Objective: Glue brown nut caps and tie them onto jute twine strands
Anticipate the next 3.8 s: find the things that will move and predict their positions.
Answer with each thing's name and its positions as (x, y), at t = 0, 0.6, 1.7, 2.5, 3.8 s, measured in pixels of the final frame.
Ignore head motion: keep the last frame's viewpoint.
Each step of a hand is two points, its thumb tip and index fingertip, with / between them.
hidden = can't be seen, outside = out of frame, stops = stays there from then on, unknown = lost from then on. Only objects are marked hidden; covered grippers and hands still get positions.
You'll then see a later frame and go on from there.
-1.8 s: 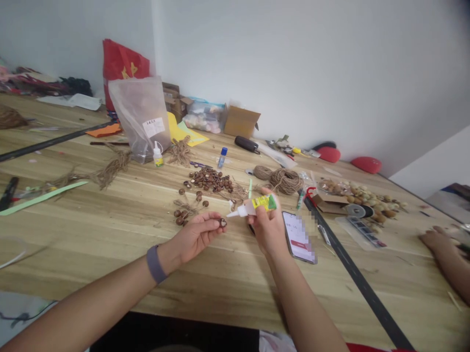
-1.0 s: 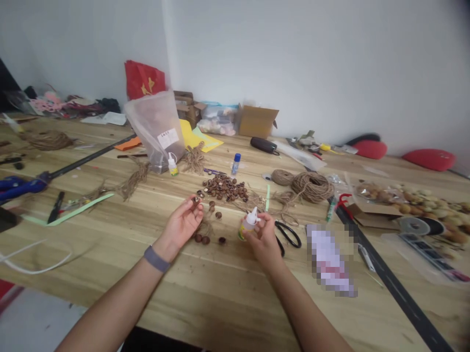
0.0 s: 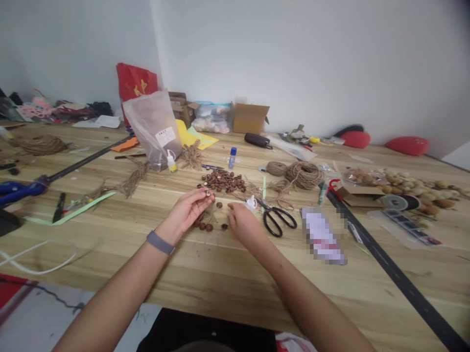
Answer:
brown nut cap: (209, 194) (212, 203) (212, 207) stops
brown nut cap: (224, 227) (224, 227) (224, 227) (224, 213) (214, 209)
left hand: (206, 195)/(207, 190) (217, 207)/(214, 203) stops
right hand: (229, 215)/(224, 209) (221, 209)/(218, 212) (228, 216)/(223, 214) (224, 218)/(221, 202) (214, 211)/(211, 210)

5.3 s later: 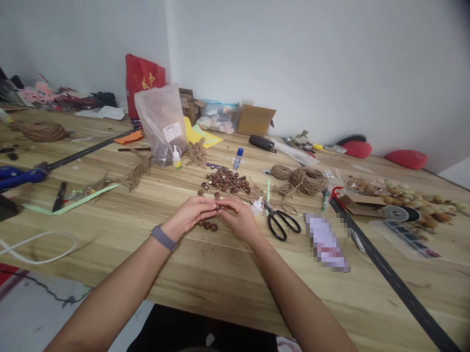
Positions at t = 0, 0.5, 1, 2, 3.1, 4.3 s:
right hand: (219, 210)/(214, 204) (220, 210)/(215, 204) (220, 211)/(218, 213) (218, 209)/(219, 206) (218, 209)/(215, 208) (220, 208)/(219, 210)

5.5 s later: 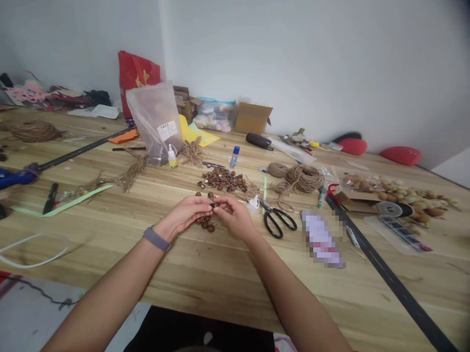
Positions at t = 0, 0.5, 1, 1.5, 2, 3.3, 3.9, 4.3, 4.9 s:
left hand: (213, 209)/(213, 204) (213, 206)/(215, 200) (212, 204)/(214, 200) (208, 200)/(208, 198) (206, 199)/(207, 198) (211, 206)/(214, 202) (211, 206)/(213, 202) (212, 206)/(214, 202) (217, 210)/(216, 202)
right hand: (214, 209)/(213, 203) (217, 204)/(218, 200) (219, 202)/(220, 200) (220, 203)/(220, 203) (220, 202)/(221, 202) (211, 209)/(210, 203) (215, 207)/(209, 202) (215, 206)/(209, 202) (216, 210)/(212, 205)

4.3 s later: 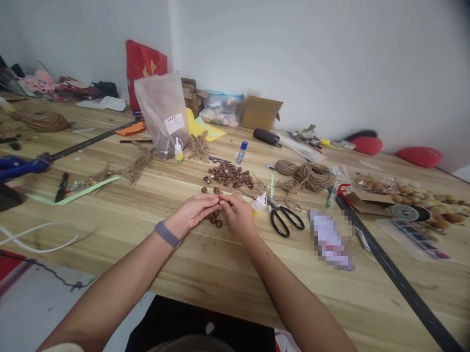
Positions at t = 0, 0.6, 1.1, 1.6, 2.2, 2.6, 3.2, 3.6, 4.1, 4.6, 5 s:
right hand: (221, 202)/(215, 198) (222, 205)/(218, 200) (223, 205)/(226, 198) (222, 204)/(223, 197) (218, 206)/(215, 197) (220, 205)/(218, 198) (221, 204)/(218, 198) (222, 204)/(220, 199) (224, 203)/(221, 197) (225, 205)/(223, 194) (226, 204)/(224, 199)

